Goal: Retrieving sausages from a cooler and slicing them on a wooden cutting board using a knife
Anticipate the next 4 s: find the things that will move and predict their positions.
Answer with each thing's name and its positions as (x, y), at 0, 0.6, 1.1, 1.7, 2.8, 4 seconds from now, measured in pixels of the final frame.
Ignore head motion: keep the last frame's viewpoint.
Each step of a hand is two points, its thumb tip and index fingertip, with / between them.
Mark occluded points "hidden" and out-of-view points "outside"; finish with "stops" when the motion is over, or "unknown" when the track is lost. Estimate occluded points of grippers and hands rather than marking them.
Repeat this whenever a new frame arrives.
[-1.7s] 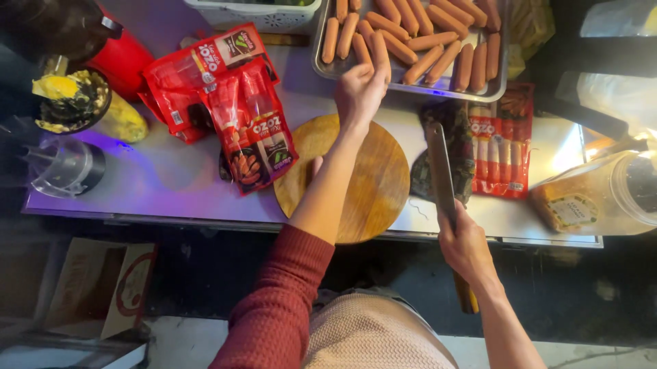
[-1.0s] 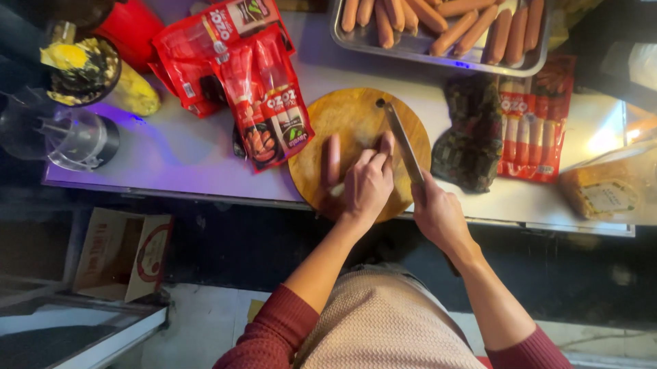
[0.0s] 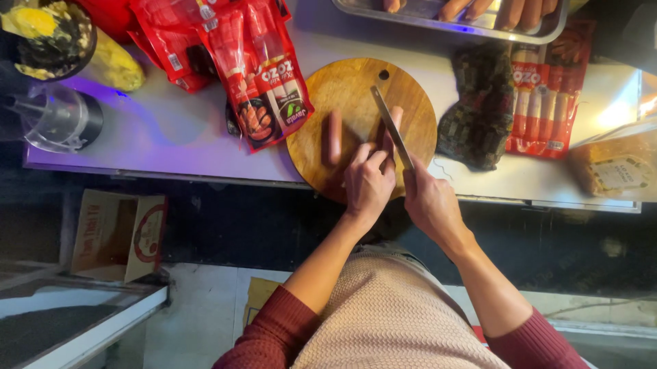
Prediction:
cleaver knife with wooden handle: (395, 135) (394, 146) (424, 137) (401, 121) (397, 144) (539, 155)
left hand: (390, 156)/(392, 148) (388, 160)/(391, 157) (393, 148)/(388, 137) (395, 150)/(397, 143) (389, 159)/(392, 156) (460, 122)/(457, 102)
right hand: (405, 172)/(404, 151) (402, 182)/(400, 164) (427, 175)/(426, 159) (408, 159)/(407, 144) (405, 182)/(404, 168) (520, 184)/(511, 198)

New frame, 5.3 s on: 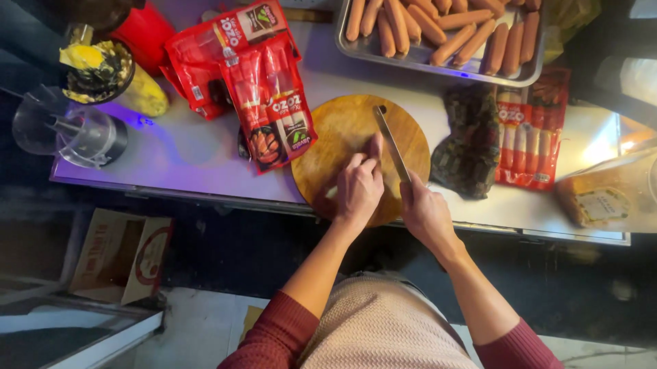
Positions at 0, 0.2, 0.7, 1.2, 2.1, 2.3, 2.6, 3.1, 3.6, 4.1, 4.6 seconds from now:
cleaver knife with wooden handle: (395, 154) (385, 150) (374, 145) (376, 164) (394, 155) (385, 155) (375, 144) (379, 155) (376, 167) (445, 167) (457, 185)
sausage: (376, 150) (373, 153) (372, 153) (374, 153) (370, 156) (372, 156) (370, 157) (368, 161) (370, 155) (378, 138) hidden
left hand: (376, 165)/(380, 157) (374, 170)/(378, 165) (370, 179)/(374, 176) (367, 185)/(373, 180) (370, 169)/(373, 164) (375, 172)/(377, 164) (373, 178)/(375, 172) (370, 181)/(374, 177) (368, 185)/(373, 180) (388, 146)/(375, 136) (302, 85)/(294, 75)
right hand: (400, 187)/(401, 171) (391, 182)/(389, 168) (382, 181)/(380, 167) (384, 199)/(383, 185) (398, 191)/(399, 180) (392, 190)/(391, 175) (383, 179)/(381, 165) (386, 191)/(387, 180) (386, 202)/(385, 188) (438, 200)/(441, 182) (454, 213)/(451, 206)

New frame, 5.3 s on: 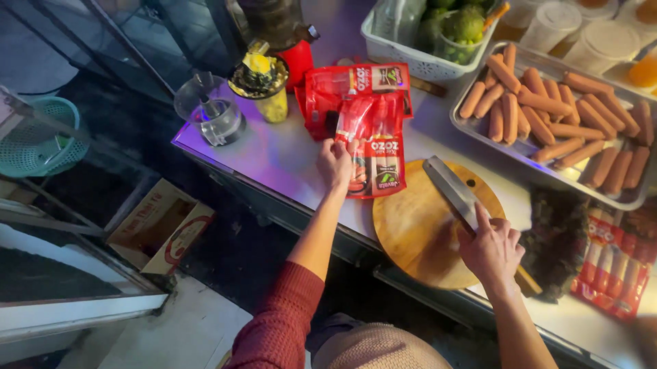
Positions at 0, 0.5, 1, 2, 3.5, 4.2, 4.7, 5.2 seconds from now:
cleaver knife with wooden handle: (464, 207) (451, 192) stops
red Zozo sausage packet: (372, 146) (366, 151) (360, 153) (354, 167) (353, 162) (400, 165) (357, 121) (351, 121)
bunch of sausages: hidden hidden hidden hidden (376, 171) (428, 182) (434, 206) (441, 206)
left hand: (340, 143)/(339, 143) (342, 135)/(346, 141) (353, 134)/(353, 141) (322, 170)/(310, 163) (315, 139)/(315, 138) (372, 185)/(379, 166) (334, 144)/(338, 137) (334, 140)/(334, 147)
right hand: (458, 231)/(475, 203) (357, 151)/(359, 139) (360, 166)/(363, 160) (347, 174)/(350, 170) (347, 177)/(359, 187) (398, 169)/(395, 182) (401, 200)/(395, 204) (399, 198)/(416, 184)

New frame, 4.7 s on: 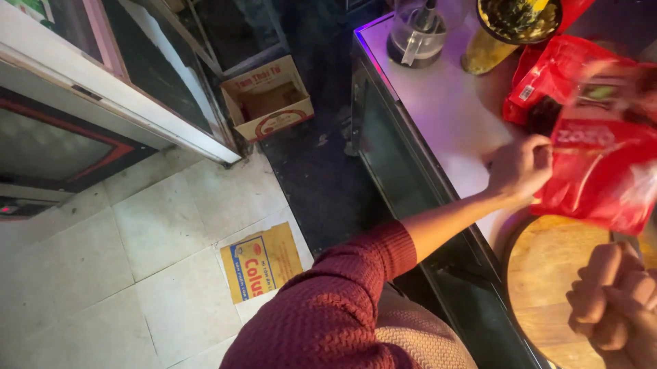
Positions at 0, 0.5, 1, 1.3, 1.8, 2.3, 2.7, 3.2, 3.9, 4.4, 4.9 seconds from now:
red Zozo sausage packet: (601, 149) (590, 143) (589, 140) (583, 154) outside (495, 77) (256, 15) (248, 70) (267, 119) (252, 109) (252, 109)
red Zozo sausage packet: (560, 70) (560, 70) (655, 67) outside outside (246, 55) (156, 130) (235, 119) (257, 110) (264, 103) (293, 114)
red Zozo sausage packet: (526, 100) (526, 100) (560, 90) (588, 82) (656, 61) (275, 98) (178, 145) (246, 125) (256, 113) (256, 110) (259, 107)
bunch of sausages: (606, 292) (594, 287) (567, 289) stops
left hand: (547, 155)/(553, 149) (556, 154)/(535, 155) (561, 88)/(522, 91) (593, 61)/(534, 78) (587, 39)/(567, 40) (211, 112)/(213, 106) (138, 163)/(147, 162) (215, 145)/(221, 147) (249, 123)/(253, 126) (251, 118)/(256, 123) (255, 117)/(260, 123)
right hand: (613, 282)/(586, 273) (576, 259)/(612, 260) (606, 188)/outside (591, 173)/(618, 162) outside (513, 74)/(478, 48) (275, 30)/(274, 26) (256, 68)/(259, 69) (276, 115)/(277, 115) (264, 101)/(270, 103) (300, 107)/(302, 107)

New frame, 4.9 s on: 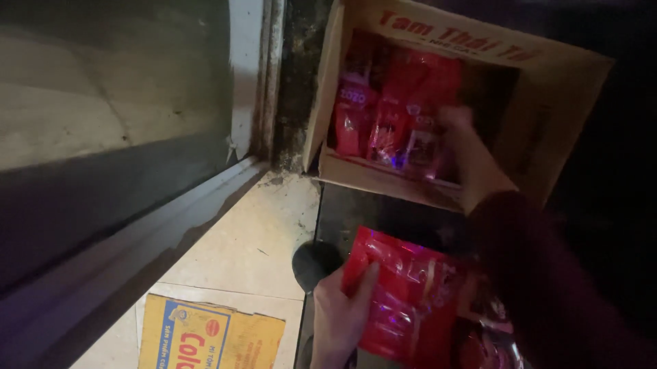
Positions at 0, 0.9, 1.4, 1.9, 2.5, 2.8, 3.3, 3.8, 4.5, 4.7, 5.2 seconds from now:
red Zozo sausage packet: (413, 111) (414, 118) (414, 118) (403, 108) (425, 128) (425, 128) (425, 128) hidden hidden hidden hidden
red Zozo sausage packet: (426, 305) (458, 116) (464, 125) (473, 135) (473, 135) (473, 135) (473, 135) hidden hidden hidden hidden
left hand: (374, 262)/(374, 282) (349, 247)/(363, 225) (359, 249)/(370, 231) (378, 251)/(384, 235) (373, 288)/(379, 276) outside unknown
right hand: (440, 116)/(442, 114) (484, 128)/(503, 120) (442, 129)/(468, 107) (372, 157)/(369, 160) (419, 184)/(408, 167) outside unknown

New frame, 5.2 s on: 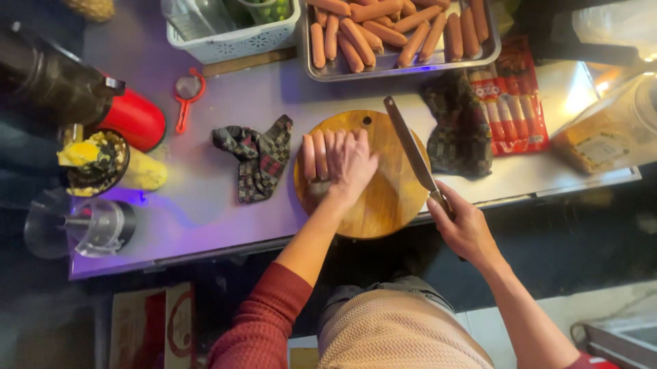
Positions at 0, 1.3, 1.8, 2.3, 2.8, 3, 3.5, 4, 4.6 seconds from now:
cleaver knife with wooden handle: (415, 156) (396, 155) (388, 154) (407, 158) (409, 155) (401, 156) (391, 156) (385, 155) (439, 155)
sausage: (361, 144) (388, 158) (386, 157) (389, 155) (390, 159) (384, 157) (384, 165) (384, 160) (384, 146)
left hand: (378, 152)/(363, 139) (391, 176)/(395, 172) (388, 186)/(392, 182) (399, 181)/(398, 173) (393, 171)/(388, 168) (389, 174)/(391, 165) (389, 181)/(390, 176) (385, 188)/(389, 183) (395, 155)/(380, 143)
right hand: (424, 204)/(429, 181) (412, 186)/(407, 177) (406, 191)/(401, 180) (420, 195)/(419, 187) (423, 189)/(421, 184) (417, 190)/(414, 183) (408, 189)/(402, 177) (402, 194)/(397, 184) (443, 192)/(440, 179)

